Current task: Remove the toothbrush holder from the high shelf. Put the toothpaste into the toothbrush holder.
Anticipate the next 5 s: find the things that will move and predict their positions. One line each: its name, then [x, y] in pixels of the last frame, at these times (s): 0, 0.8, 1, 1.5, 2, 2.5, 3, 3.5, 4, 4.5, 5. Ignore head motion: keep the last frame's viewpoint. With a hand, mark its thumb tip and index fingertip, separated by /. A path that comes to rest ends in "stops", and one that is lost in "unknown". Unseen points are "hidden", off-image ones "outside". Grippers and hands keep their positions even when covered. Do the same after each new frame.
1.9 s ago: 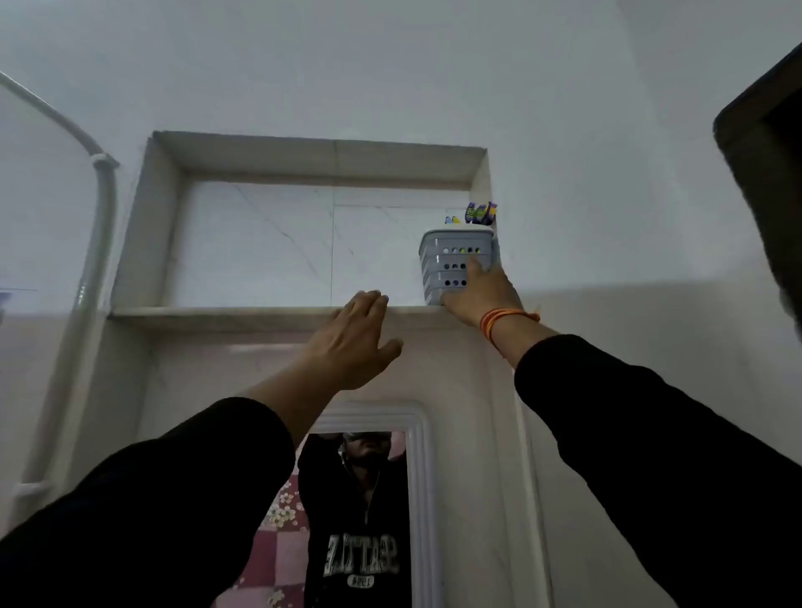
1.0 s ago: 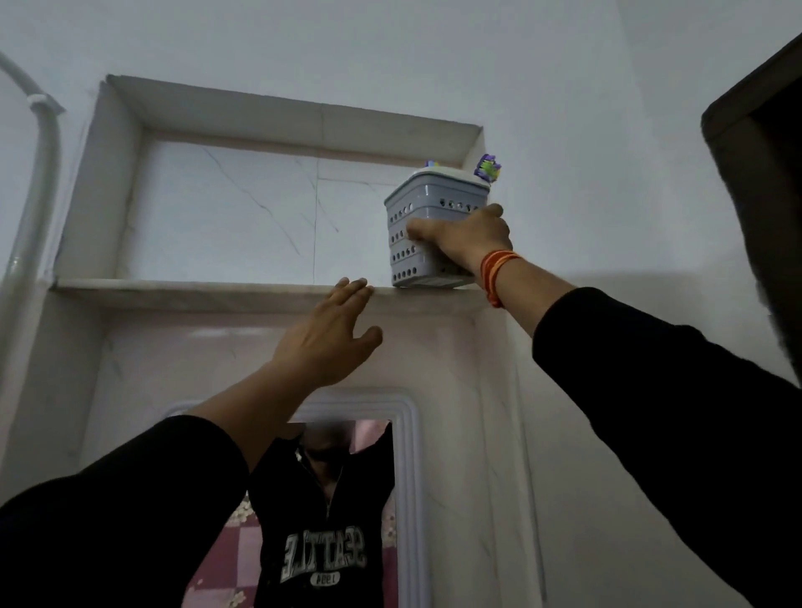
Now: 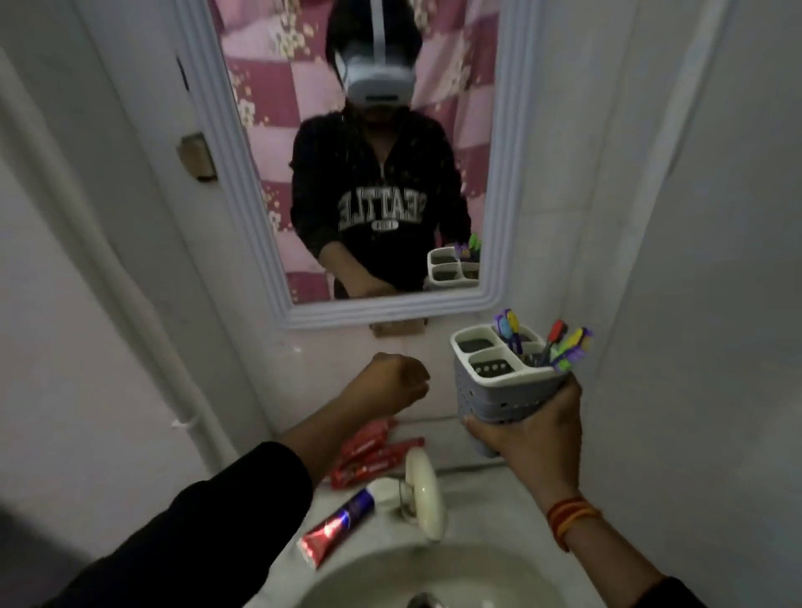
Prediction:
gray perforated toothbrush holder: [506, 386] [484, 487] [491, 488] [487, 489] [488, 487] stops
red and blue toothpaste tube: [337, 527] [337, 527] [337, 527] [337, 527] [337, 527] [337, 527] [337, 527] [337, 527] [337, 527] [337, 527] [350, 493]
small red toothpaste tube: hidden [425, 424] [467, 400] [493, 444] [492, 447] [491, 445] stops
small red toothpaste tube: [368, 473] [368, 473] [368, 473] [368, 473] [385, 467] [490, 436] [493, 450] stops
small red toothpaste tube: [388, 453] [388, 453] [388, 453] [388, 453] [388, 453] [388, 453] [388, 453] [376, 441] [457, 450] [476, 493] [474, 491]
left hand: [422, 388]/[423, 380] [430, 426]/[428, 420] [469, 409]/[476, 391] [491, 421]/[492, 427] [399, 462]/[385, 454] [491, 441]/[488, 425] [426, 413]/[426, 416] [394, 444]/[391, 429] [477, 472]/[464, 447] [397, 438]/[388, 438] [355, 514]/[353, 481]
right hand: [462, 424]/[541, 366] [447, 535]/[501, 491] [457, 541]/[502, 494] [458, 543]/[499, 492] [461, 546]/[497, 493] [457, 539]/[502, 484] [459, 544]/[501, 483] [460, 543]/[500, 485] [457, 537]/[501, 480] [460, 542]/[504, 480] [462, 533]/[504, 477]

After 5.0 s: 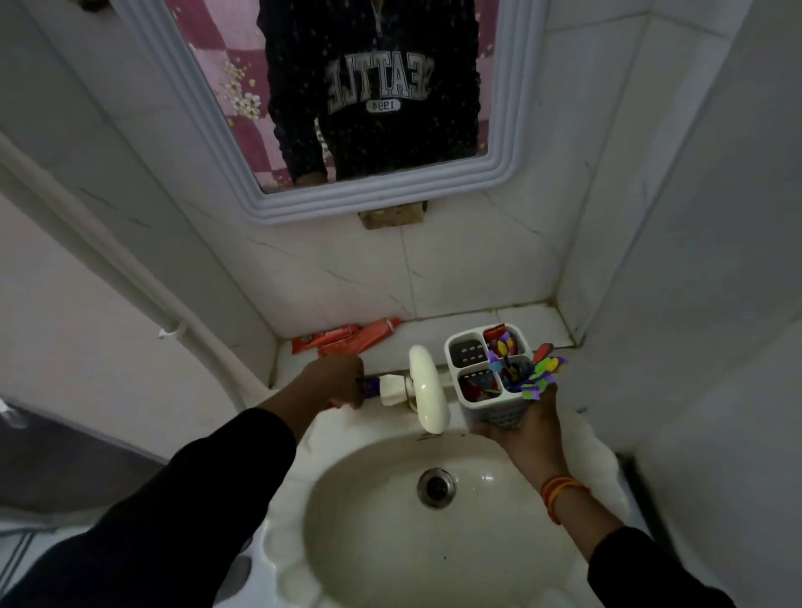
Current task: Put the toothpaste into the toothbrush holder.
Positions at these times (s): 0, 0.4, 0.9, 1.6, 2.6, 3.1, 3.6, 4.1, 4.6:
red and blue toothpaste tube: [355, 390] [416, 303] [468, 372] [483, 369] [483, 379] [486, 387] [479, 387] [474, 386] [471, 385]
left hand: [362, 408]/[359, 379] [411, 297]/[415, 273] [467, 319]/[455, 325] [488, 358]/[488, 337] [483, 355]/[479, 339] [485, 359]/[486, 344] [481, 373]/[482, 352] [479, 397]/[482, 378] [394, 325]/[395, 320]
right hand: [466, 423]/[513, 369] [464, 429]/[513, 369] [468, 433]/[510, 378] [463, 429]/[509, 372] [464, 428]/[512, 374] [467, 425]/[510, 374] [471, 430]/[508, 376] [470, 430]/[509, 372] [463, 420]/[495, 370]

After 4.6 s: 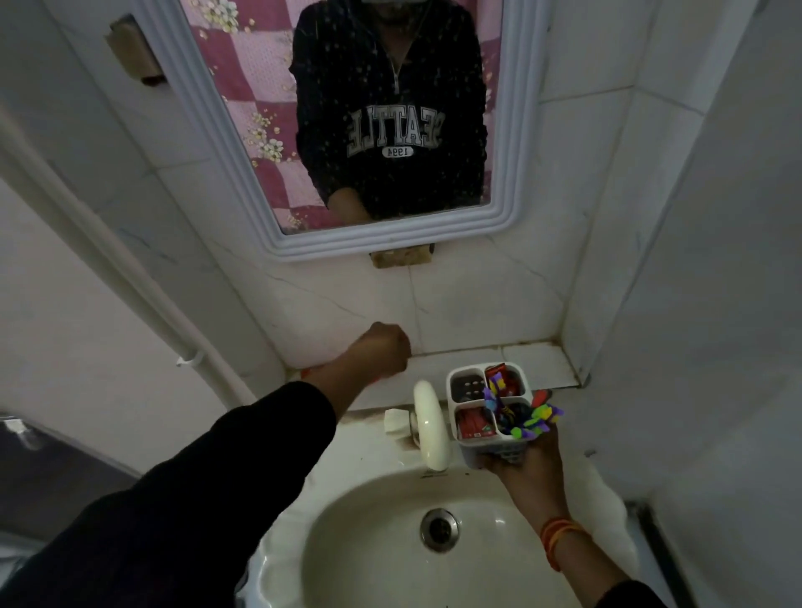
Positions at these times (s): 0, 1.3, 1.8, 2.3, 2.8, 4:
gray perforated toothbrush holder: [491, 412] [492, 413] [494, 412] [492, 410] [495, 413] [529, 349]
red and blue toothpaste tube: [474, 422] [476, 424] [477, 423] [477, 425] [478, 424] [513, 352]
small red toothpaste tube: [501, 375] [500, 375] [502, 373] [501, 373] [501, 373] [538, 311]
small red toothpaste tube: [508, 384] [508, 383] [508, 382] [506, 382] [506, 383] [545, 319]
large orange-red toothpaste tube: hidden [446, 359] [467, 380] [465, 379] [466, 384] [517, 316]
slim orange-red toothpaste tube: hidden hidden hidden [322, 370] [438, 355] [523, 308]
left hand: [400, 360]/[402, 354] [463, 354]/[459, 333] [462, 324]/[449, 341] [354, 377]/[354, 363] [437, 365]/[431, 356] [510, 286]/[497, 318]
right hand: [466, 458]/[499, 408] [475, 455]/[511, 408] [477, 447]/[504, 409] [459, 446]/[479, 409] [476, 456]/[502, 416] [517, 388]/[541, 349]

